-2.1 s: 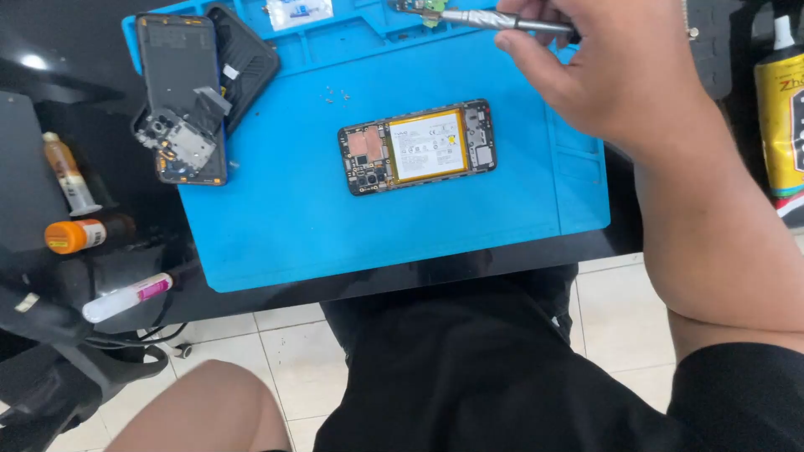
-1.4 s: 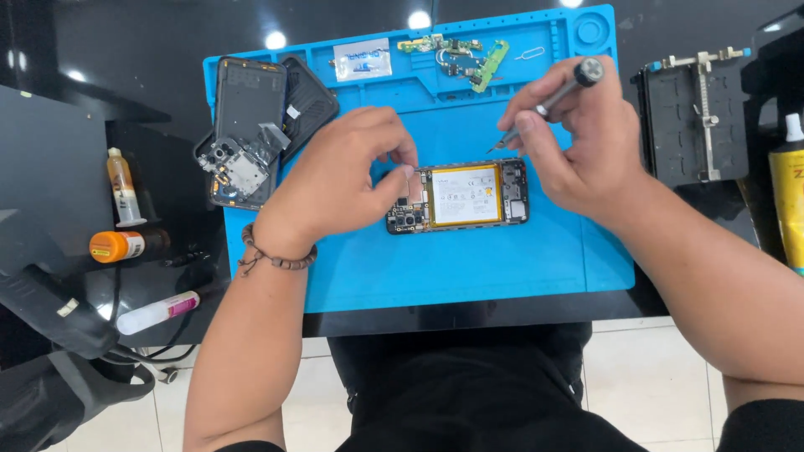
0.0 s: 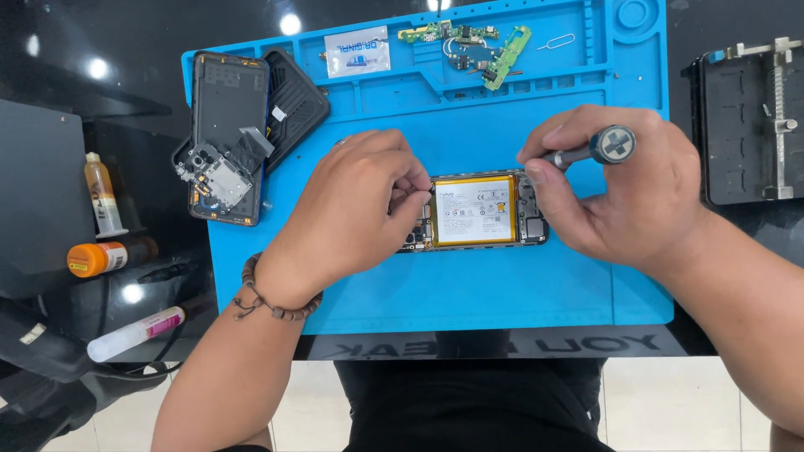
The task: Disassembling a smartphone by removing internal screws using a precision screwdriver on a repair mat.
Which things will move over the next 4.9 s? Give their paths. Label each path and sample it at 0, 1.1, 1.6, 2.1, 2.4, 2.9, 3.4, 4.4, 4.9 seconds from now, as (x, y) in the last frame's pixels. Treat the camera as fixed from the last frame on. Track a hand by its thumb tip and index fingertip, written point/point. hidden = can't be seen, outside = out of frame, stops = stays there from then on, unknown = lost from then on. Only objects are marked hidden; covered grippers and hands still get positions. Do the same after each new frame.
silver precision screwdriver: (572, 156) (592, 134) (579, 143) (572, 148) (569, 148) (595, 130) (588, 137) (597, 126) (603, 129)
left hand: (423, 193)/(421, 197) (437, 197)/(441, 183) (446, 210)/(429, 222) (447, 216)/(431, 219) (448, 214)/(430, 219) (432, 178)/(413, 190) (451, 196)/(416, 203) (466, 255)/(476, 150) (457, 256)/(467, 169)
right hand: (534, 164)/(565, 136) (554, 140)/(607, 98) (545, 150)/(590, 103) (541, 158)/(581, 105) (540, 159)/(578, 107) (556, 142)/(605, 88) (554, 145)/(605, 93) (561, 132)/(642, 32) (561, 138)/(654, 38)

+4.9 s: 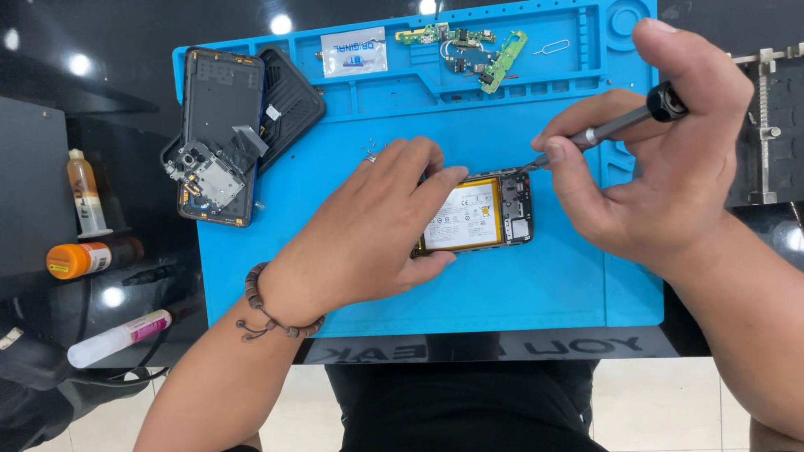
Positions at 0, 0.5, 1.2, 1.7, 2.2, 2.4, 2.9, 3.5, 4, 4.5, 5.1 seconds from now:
silver precision screwdriver: (597, 134) (576, 140) (556, 169) (547, 181) (558, 168) (555, 167) (528, 145) (518, 141) (516, 139) stops
opened smartphone with exposed battery: (451, 215) (435, 213) stops
left hand: (451, 259)/(461, 172) (436, 254)/(448, 173) (440, 259)/(450, 169) (444, 257)/(455, 174) (485, 240)/(476, 230) (476, 237)/(474, 221) (471, 239)/(455, 235) (473, 253)/(471, 226) (476, 261)/(467, 229) (474, 261)/(465, 227) (472, 265)/(480, 230)
right hand: (555, 142)/(648, 45) (537, 145)/(613, 59) (525, 181)/(564, 112) (516, 196)/(544, 129) (526, 173)/(569, 108) (516, 177)/(564, 101) (497, 168)/(535, 66) (492, 158)/(521, 62) (494, 148)/(511, 63) (489, 143)/(502, 66) (494, 136)/(509, 63)

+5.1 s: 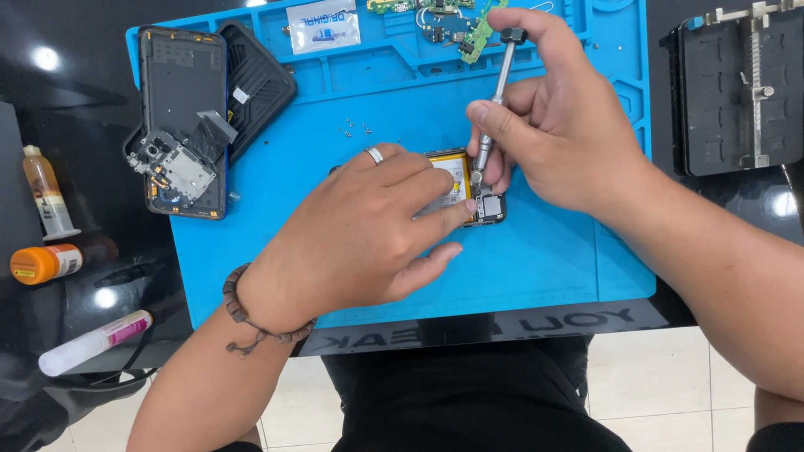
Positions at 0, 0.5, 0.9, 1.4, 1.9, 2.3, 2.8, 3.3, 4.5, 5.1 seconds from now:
left hand: (456, 247)/(464, 210) (456, 223)/(447, 213) (461, 215)/(446, 215) (464, 238)/(458, 202) (459, 243)/(455, 212) (451, 243)/(457, 206) (462, 225)/(455, 213) (468, 218)/(453, 207) (459, 226)/(461, 200) (454, 216)/(449, 213)
right hand: (474, 109)/(486, 27) (471, 116)/(492, 24) (467, 116)/(484, 27) (470, 109)/(478, 35) (470, 106)/(478, 34) (470, 104)/(486, 23) (464, 114)/(476, 34) (464, 112)/(476, 36) (475, 94)/(495, 4) (464, 107)/(476, 29)

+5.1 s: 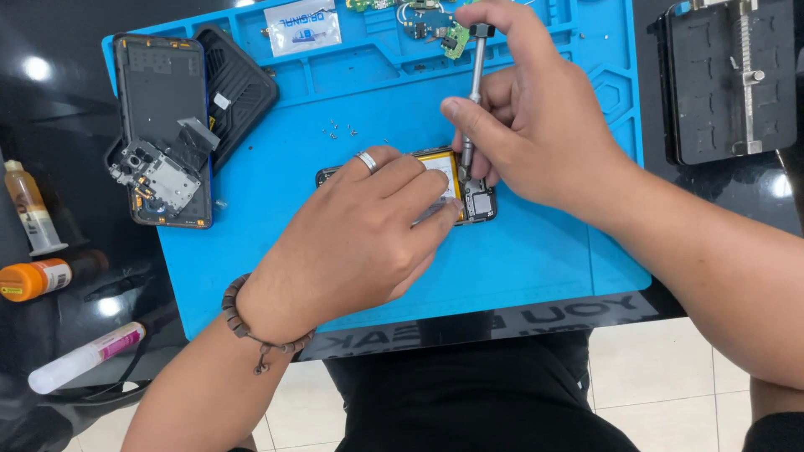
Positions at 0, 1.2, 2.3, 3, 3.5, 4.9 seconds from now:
silver precision screwdriver: (474, 102) (475, 100) (507, 68) (476, 103) stops
left hand: (443, 215)/(437, 212) (447, 210)/(422, 214) (459, 216)/(461, 197) (443, 217)/(437, 214) (454, 210)/(446, 206) (433, 230)/(444, 200)
right hand: (448, 103)/(456, 22) (453, 98)/(458, 30) (493, 48)/outside (451, 105)/(460, 28) (450, 104)/(456, 28) (458, 88)/(467, 29)

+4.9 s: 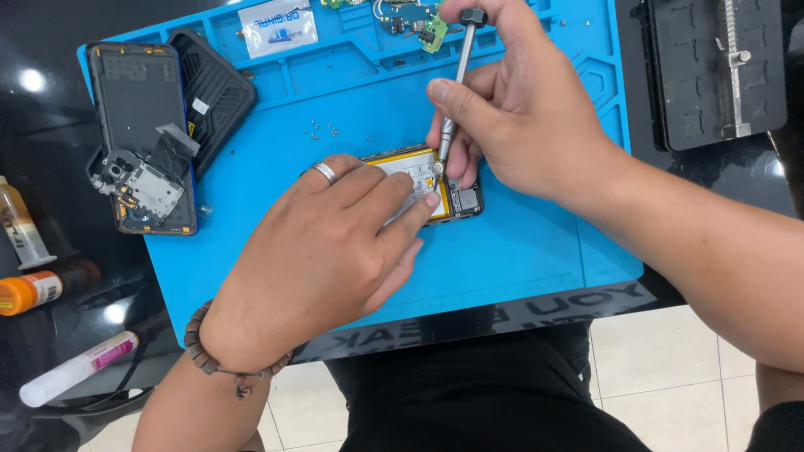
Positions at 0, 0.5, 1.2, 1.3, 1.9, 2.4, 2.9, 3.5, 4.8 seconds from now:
silver precision screwdriver: (455, 94) (487, 65) (519, 49) (528, 41) (520, 74) (499, 80) (480, 111) (468, 125) (478, 106)
left hand: (417, 230)/(426, 200) (419, 204)/(425, 165) (277, 93)/(285, 99) (221, 61)/(233, 61) (31, 14)/(9, 39) (215, 52)/outside (286, 88)/(274, 35) (286, 93)/(279, 47) (352, 121)/(314, 49)
right hand: (435, 85)/(440, 24) (464, 57)/outside (517, 25)/outside (513, 31)/outside (496, 71)/outside (483, 81)/outside (447, 145)/(477, 61) (465, 151)/(449, 97) (462, 122)/(471, 71)

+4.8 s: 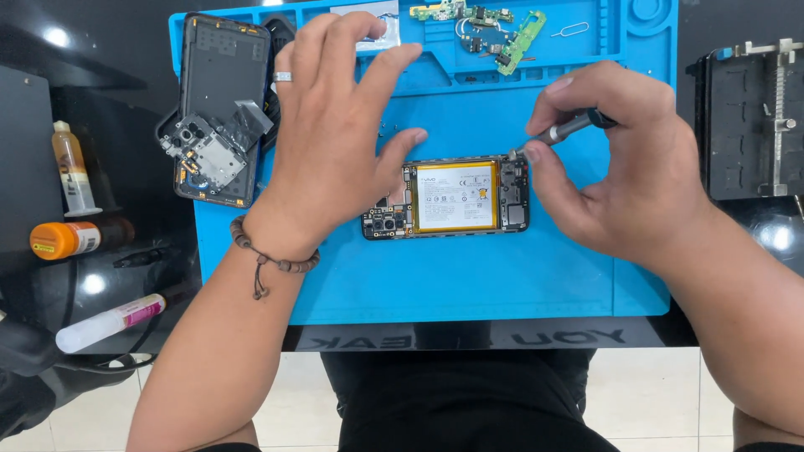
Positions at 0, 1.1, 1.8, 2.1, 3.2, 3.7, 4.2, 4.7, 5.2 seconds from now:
silver precision screwdriver: (559, 131) (560, 131) (564, 129) (562, 129) (567, 131) (564, 129) (569, 134) (575, 123) (598, 117)
left hand: (422, 126)/(411, 55) (421, 123)/(413, 62) (424, 121)/(414, 65) (424, 122)/(414, 68) (424, 123)/(413, 63) (418, 118)/(404, 57) (413, 114)/(402, 50) (419, 119)/(408, 61) (461, 162)/(453, 130)
right hand: (536, 143)/(563, 98) (522, 164)/(573, 94) (523, 149)/(579, 89) (545, 145)/(572, 87) (525, 145)/(573, 100) (539, 160)/(577, 95) (560, 151)/(580, 97) (553, 136)/(603, 82) (562, 122)/(645, 61)

